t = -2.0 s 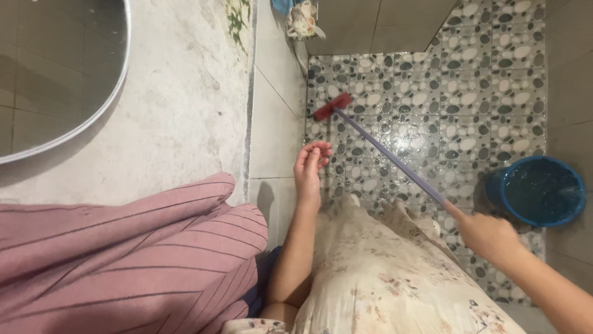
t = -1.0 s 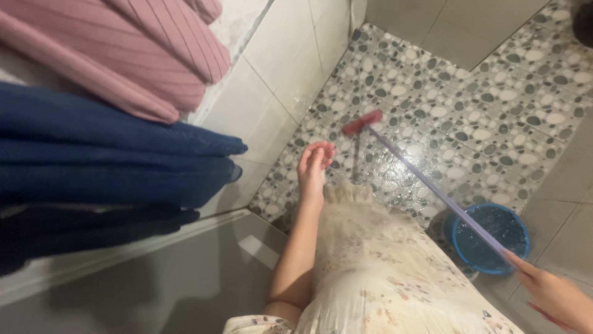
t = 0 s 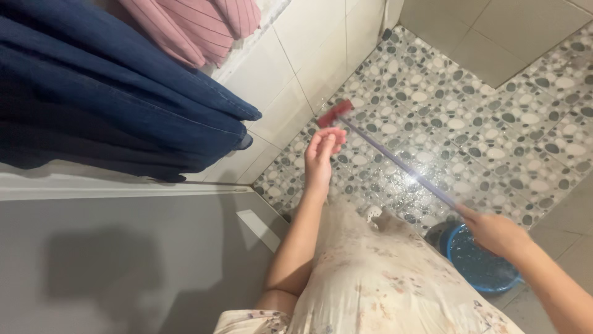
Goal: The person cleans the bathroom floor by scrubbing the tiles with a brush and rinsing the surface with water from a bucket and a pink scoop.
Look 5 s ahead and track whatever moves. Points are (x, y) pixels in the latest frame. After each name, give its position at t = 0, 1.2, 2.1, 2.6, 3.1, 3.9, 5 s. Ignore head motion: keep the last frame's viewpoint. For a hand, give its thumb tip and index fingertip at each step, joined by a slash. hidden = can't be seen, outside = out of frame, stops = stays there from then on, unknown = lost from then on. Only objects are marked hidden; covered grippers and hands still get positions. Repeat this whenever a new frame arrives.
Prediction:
long-handled red floor brush with purple pole: (400, 164) (366, 174) (384, 161) (408, 170) (452, 217) (407, 167) (412, 146)
left hand: (331, 136)/(337, 132) (275, 135)/(281, 129) (276, 153)/(282, 147) (295, 167)/(299, 162) (314, 155)/(318, 151) (337, 89)/(344, 89) (352, 71)/(358, 75)
right hand: (467, 220)/(454, 202) (436, 226)/(424, 208) (449, 230)/(437, 208) (474, 230)/(462, 211) (551, 322)/(531, 289) (424, 249)/(426, 228) (378, 214)/(388, 199)

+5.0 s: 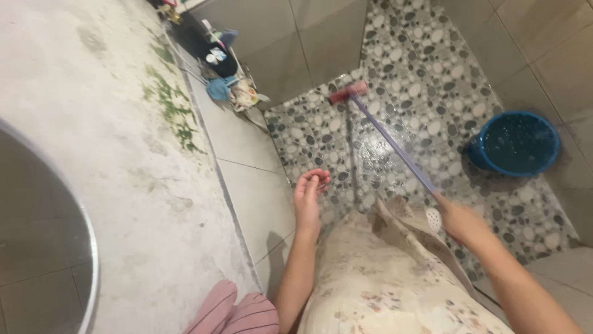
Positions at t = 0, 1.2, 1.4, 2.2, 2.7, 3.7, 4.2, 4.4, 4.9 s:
long-handled red floor brush with purple pole: (397, 148) (451, 195) (440, 120) (446, 89) (414, 69) (401, 61) (402, 55) (400, 78) (395, 83)
left hand: (314, 177)/(320, 173) (331, 140)/(336, 136) (331, 129)/(336, 126) (444, 107)/(443, 109) (433, 107)/(422, 110) (407, 96)/(400, 102) (414, 93)/(402, 101) (414, 120)/(396, 128) (406, 119)/(394, 127)
right hand: (452, 217)/(438, 196) (522, 287)/(517, 265) (480, 187)/(479, 170) (474, 138)/(470, 128) (439, 122)/(437, 116) (415, 103)/(411, 96) (418, 96)/(417, 86) (423, 119)/(419, 111) (411, 144)/(408, 133)

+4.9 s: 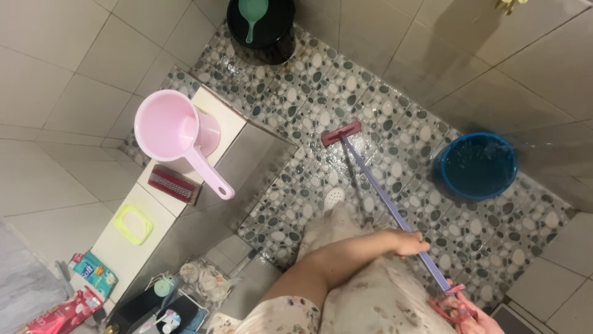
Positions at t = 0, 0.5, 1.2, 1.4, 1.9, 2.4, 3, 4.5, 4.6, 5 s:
long-handled red floor brush with purple pole: (388, 203) (379, 198) (375, 199) (347, 179) (338, 163) (381, 193) (401, 194) (444, 290) (448, 305) (447, 257)
left hand: (425, 240)/(415, 246) (408, 234)/(403, 241) (403, 230)/(399, 234) (378, 207)/(376, 210) (371, 192)/(368, 195) (409, 241)/(406, 237) (351, 188)/(347, 177) (349, 243)/(351, 234) (347, 244)/(349, 235) (348, 252)/(349, 243)
right hand: (459, 299)/(445, 280) (443, 280)/(431, 272) (439, 270)/(430, 257) (408, 250)/(399, 239) (389, 224)/(382, 214) (425, 307)/(424, 279) (466, 289)/(457, 261) outside outside outside/(456, 316)

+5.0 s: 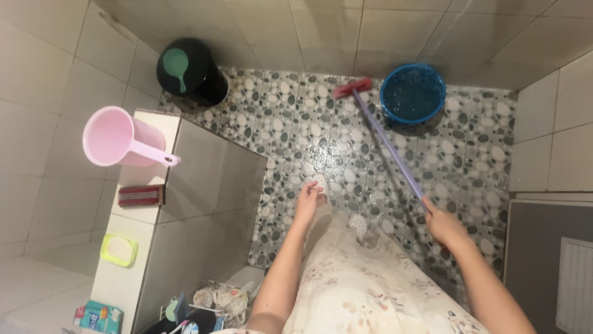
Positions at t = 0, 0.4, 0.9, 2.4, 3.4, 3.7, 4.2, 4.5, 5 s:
long-handled red floor brush with purple pole: (392, 150) (400, 176) (380, 175) (315, 134) (288, 48) (246, 60) (245, 76) (242, 71) (203, 84)
left hand: (316, 188)/(317, 183) (316, 188)/(316, 182) (304, 177)/(303, 170) (269, 152)/(270, 149) (266, 104)/(268, 104) (267, 104)/(264, 106) (267, 59)/(271, 72) (273, 54)/(265, 73) (226, 72)/(225, 80)
right hand: (428, 212)/(424, 197) (444, 242)/(439, 221) (436, 242)/(427, 222) (380, 163)/(370, 147) (329, 8)/(326, 19) (275, 35)/(273, 43) (271, 46)/(274, 48) (265, 39)/(271, 36) (225, 56)/(222, 59)

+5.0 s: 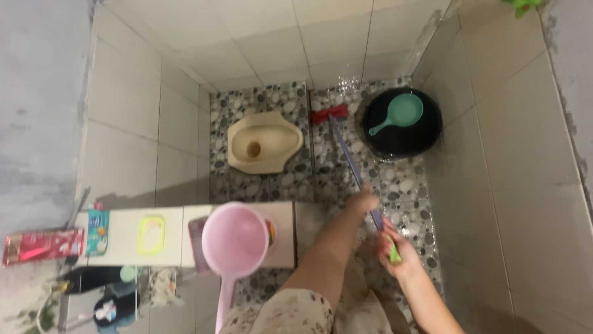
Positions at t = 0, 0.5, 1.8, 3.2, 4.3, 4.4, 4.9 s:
long-handled red floor brush with purple pole: (354, 169) (360, 147) (379, 146) (370, 143) (381, 143) (379, 149) (380, 195)
left hand: (374, 198)/(367, 183) (390, 180)/(380, 182) (407, 175)/(397, 182) (395, 168)/(383, 166) (402, 180)/(393, 169) (399, 187)/(390, 180) (415, 250)/(397, 241)
right hand: (387, 226)/(384, 217) (410, 220)/(403, 211) (431, 205)/(425, 204) (422, 207)/(412, 206) (419, 210)/(407, 214) (418, 216)/(409, 216) (423, 248)/(416, 246)

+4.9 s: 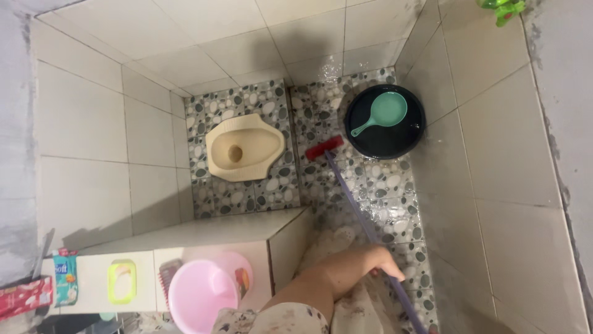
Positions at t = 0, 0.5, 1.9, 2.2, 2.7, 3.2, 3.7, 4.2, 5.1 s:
long-handled red floor brush with purple pole: (364, 223) (371, 261) (347, 296) (331, 227) (345, 229) (378, 317) (340, 315) outside outside
left hand: (401, 282)/(384, 268) (408, 317)/(398, 308) outside/(316, 315) (309, 333)/(310, 314) outside outside outside outside outside
right hand: (408, 282)/(401, 279) outside outside (370, 282)/(365, 262) (389, 280)/(382, 260) outside outside outside outside

